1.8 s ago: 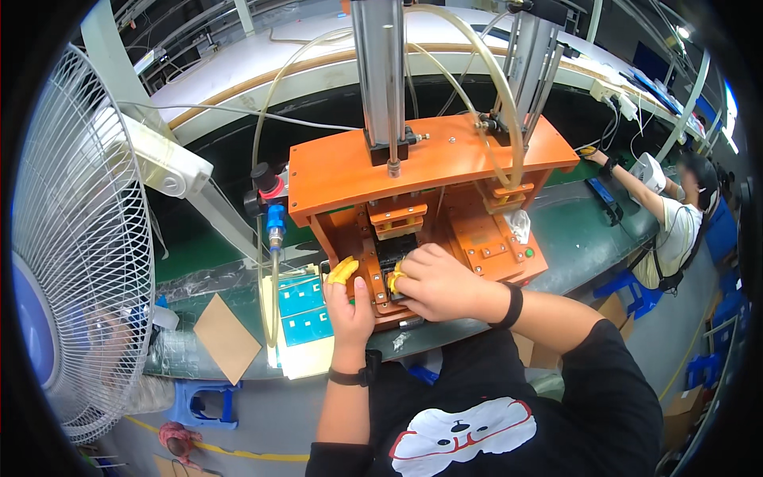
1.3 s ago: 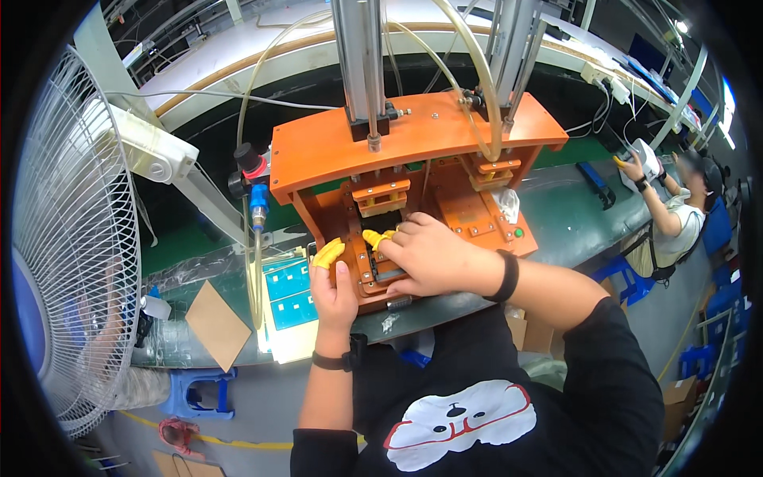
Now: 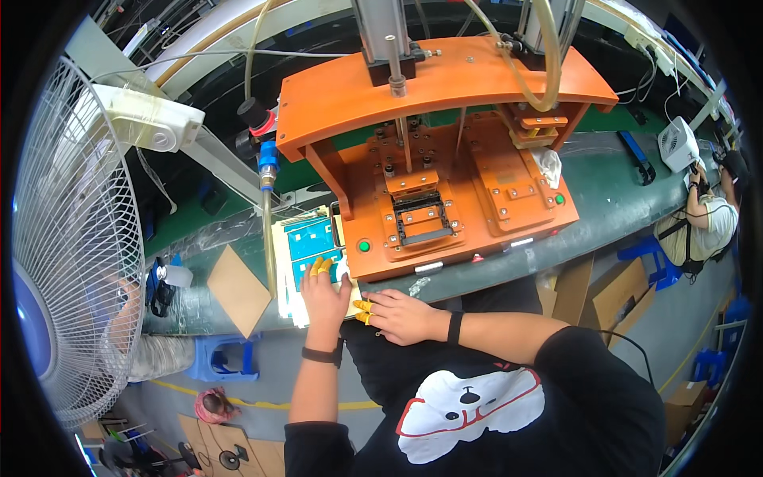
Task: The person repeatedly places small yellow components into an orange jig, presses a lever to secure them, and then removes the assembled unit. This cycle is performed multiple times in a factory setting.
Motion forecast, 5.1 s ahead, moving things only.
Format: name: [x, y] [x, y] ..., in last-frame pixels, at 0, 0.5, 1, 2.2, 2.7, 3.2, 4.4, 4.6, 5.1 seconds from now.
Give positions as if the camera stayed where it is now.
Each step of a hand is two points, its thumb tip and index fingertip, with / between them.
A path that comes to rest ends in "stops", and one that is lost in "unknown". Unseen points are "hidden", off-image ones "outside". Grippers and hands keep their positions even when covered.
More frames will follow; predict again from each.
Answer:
black plastic phone frame: [420, 216] [420, 216] [423, 195] [576, 139] [523, 105] [523, 105] hidden hidden hidden
black plastic phone frame: [637, 156] [637, 156] [637, 156] [637, 156] [637, 156] [636, 156] hidden hidden [581, 141]
blue adhesive film: [320, 268] [211, 267] [387, 341] [385, 181] [428, 175] stops
left hand: [344, 277]/[331, 268] [199, 271]/[207, 273] [349, 307]/[353, 306] [358, 168]/[352, 150] [372, 233]/[355, 211] [327, 256]/[320, 227] [347, 266]/[333, 238] [348, 269]/[331, 240] [341, 259]/[329, 227]
right hand: [383, 333]/[372, 319] [377, 336]/[361, 320] [434, 236]/[441, 228] [592, 165]/[584, 162] [575, 133]/[581, 129] [636, 178]/[642, 182] [476, 107]/[471, 98] [471, 102]/[466, 100] [606, 162]/[607, 162]

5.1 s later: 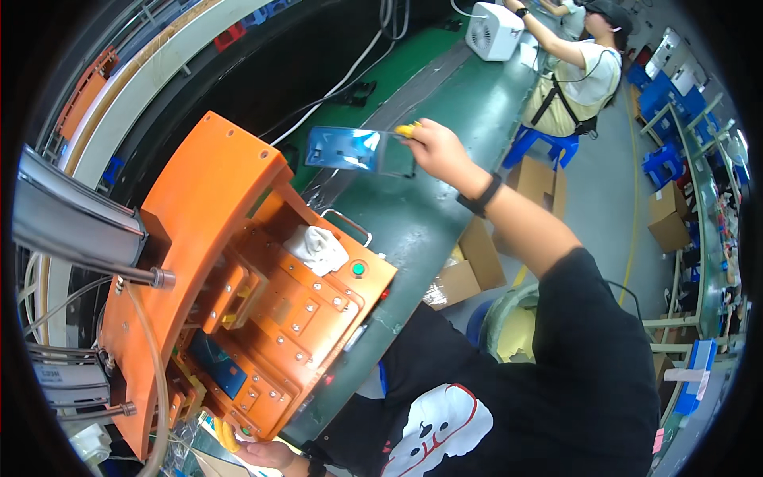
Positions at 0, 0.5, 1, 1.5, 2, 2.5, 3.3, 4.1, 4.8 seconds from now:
black plastic phone frame: [358, 151] [416, 293] [417, 288] [408, 300] [424, 198] [337, 105] hidden hidden hidden
black plastic phone frame: [354, 93] [354, 93] [354, 93] [354, 93] [354, 93] [354, 93] [368, 188] [221, 437] [231, 414]
left hand: [244, 447]/[220, 424] [234, 430]/[215, 414] [234, 427]/[215, 410] [233, 429]/[218, 411] [237, 429]/[222, 413] [242, 440]/[226, 424] [254, 426]/[235, 411] [242, 421]/[227, 407] [242, 423]/[228, 408]
right hand: [406, 142]/[409, 139] [495, 258]/[488, 244] [483, 263]/[478, 249] [475, 274]/[472, 263] [470, 205]/[467, 199] [359, 104]/[369, 99] [398, 170]/[395, 163] [282, 431]/[276, 425] [278, 420]/[247, 398]

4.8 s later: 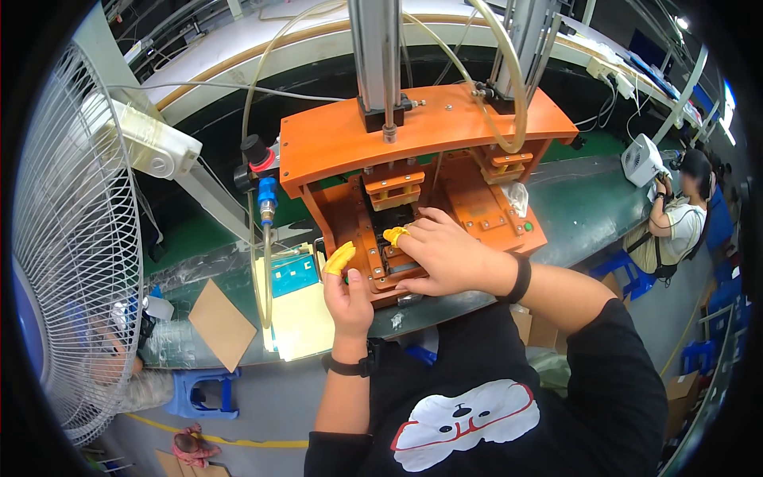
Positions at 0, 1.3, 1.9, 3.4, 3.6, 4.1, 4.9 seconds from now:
black plastic phone frame: [396, 238] [402, 236] [402, 236] [402, 236] [402, 236] [402, 236] [486, 258]
blue adhesive film: [293, 273] [293, 273] [293, 273] [414, 334] [417, 337] [467, 337] [380, 287]
pale yellow backing sheet: [300, 312] [300, 307] [301, 309] [435, 356] [513, 311] [537, 394] hidden
left hand: [353, 270]/[350, 251] [335, 338]/[313, 323] [310, 322]/[299, 317] [389, 356]/[385, 344] [370, 340]/[384, 319] [427, 331]/[427, 320] [339, 263]/[338, 244]
right hand: [404, 283]/[403, 245] [414, 358]/[417, 347] [404, 362]/[408, 352] [445, 352]/[448, 347] [535, 317]/[530, 317] [556, 387]/[562, 388] [536, 252]/[534, 245]

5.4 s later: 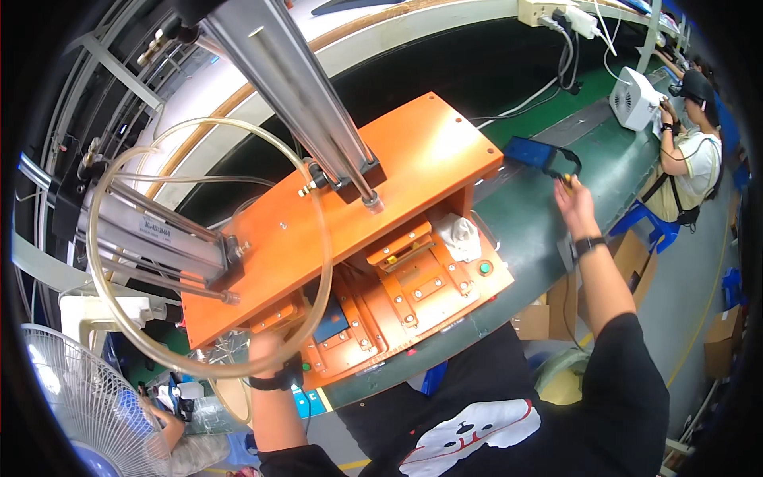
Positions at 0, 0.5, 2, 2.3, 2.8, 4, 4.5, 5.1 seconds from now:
blue adhesive film: [299, 402] [299, 402] [299, 402] [299, 402] [299, 402] [312, 404] [322, 420] [338, 445]
left hand: [293, 306]/[285, 292] [296, 297]/[289, 284] [320, 399]/[309, 389] [322, 396]/[309, 386] [334, 378]/[318, 363] [346, 408]/[324, 397] [264, 395]/[264, 394] [308, 444]/[304, 432]
right hand: [574, 174]/[567, 175] [436, 161]/[438, 150] [361, 365]/[355, 358] [353, 361]/[333, 340] [362, 431]/[339, 416] [357, 408]/[348, 399] [357, 409]/[343, 400] [352, 373]/[347, 360]

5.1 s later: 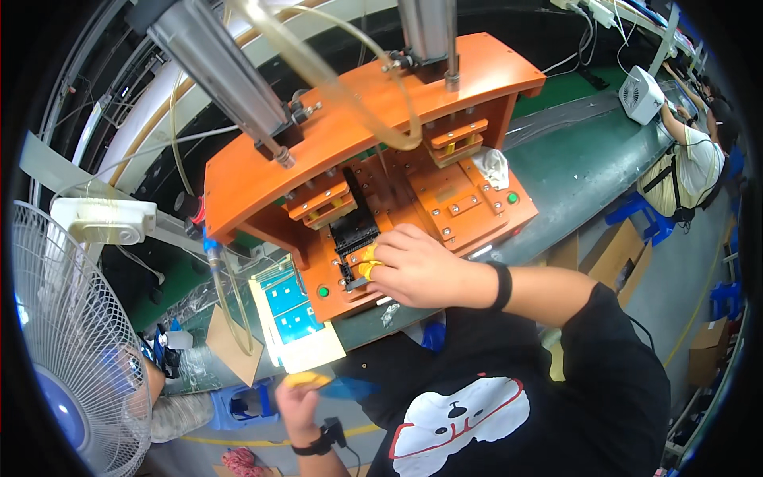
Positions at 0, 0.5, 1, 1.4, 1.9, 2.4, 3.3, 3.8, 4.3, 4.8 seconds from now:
black plastic phone frame: [358, 241] [515, 229] [525, 142] hidden hidden hidden hidden hidden hidden hidden
black plastic phone frame: hidden hidden hidden hidden [487, 115] [535, 230] [363, 240] [373, 248] stops
blue adhesive film: hidden [493, 231] [513, 136] hidden hidden hidden hidden hidden hidden hidden
blue adhesive film: [348, 389] [347, 237] [343, 220] [354, 224] [354, 224] [354, 224] hidden hidden hidden hidden
left hand: [312, 391]/[308, 376] [307, 219]/[305, 206] [304, 218]/[298, 202] [320, 248]/[310, 227] [337, 270]/[321, 241] [340, 280]/[322, 254] [319, 285]/[316, 255] [345, 318]/[329, 298] [334, 326]/[311, 311] [316, 323]/[303, 314]
right hand: [379, 292]/[376, 275] [593, 206]/[579, 205] [563, 160]/[556, 160] [467, 112]/[466, 110] [499, 119]/[501, 113] [628, 251]/[596, 241] [376, 293]/[359, 263] [403, 379]/[398, 365] [371, 367]/[357, 357] [370, 365]/[356, 356]

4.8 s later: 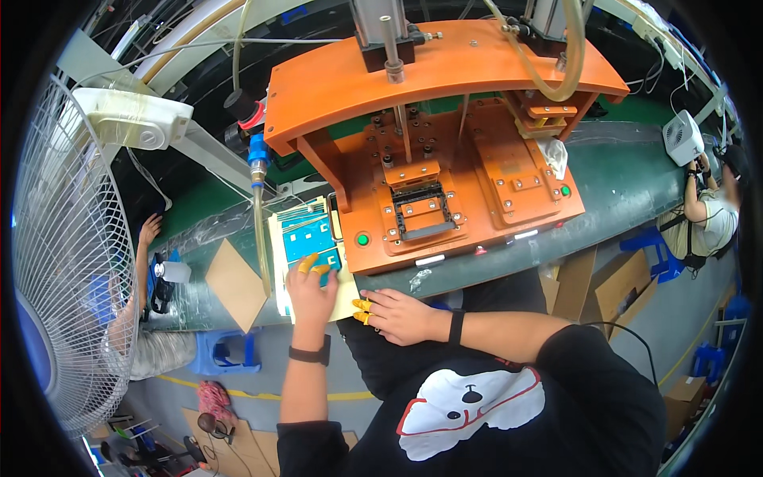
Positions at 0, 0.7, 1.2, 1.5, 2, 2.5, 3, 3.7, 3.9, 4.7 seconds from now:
black plastic phone frame: [421, 209] [411, 201] [516, 219] [604, 214] [609, 176] [567, 93] hidden hidden hidden hidden
black plastic phone frame: [613, 110] [613, 110] [613, 110] [613, 110] [613, 110] [613, 110] [585, 144] [475, 249] [422, 208] [405, 195]
blue adhesive film: hidden hidden hidden [601, 207] [605, 164] [560, 83] hidden hidden hidden hidden
blue adhesive film: [316, 262] [303, 342] [396, 237] [385, 178] [386, 171] [407, 179] [407, 179] [407, 179] hidden hidden
left hand: [334, 276]/[322, 263] [274, 330]/[276, 331] [362, 195]/[357, 182] [355, 150]/[353, 132] [358, 163]/[348, 156] [356, 221]/[345, 192] [358, 235]/[343, 207] [385, 228]/[367, 198] [382, 221]/[366, 193] [350, 232]/[346, 204]
right hand: [382, 331]/[370, 318] [439, 243]/[441, 222] [598, 201]/[596, 191] [647, 242]/[639, 236] [628, 214]/[621, 211] [576, 111]/[571, 116] [547, 120]/[549, 115] [560, 325]/[562, 310] [455, 279]/[462, 269] [419, 255]/[407, 206]

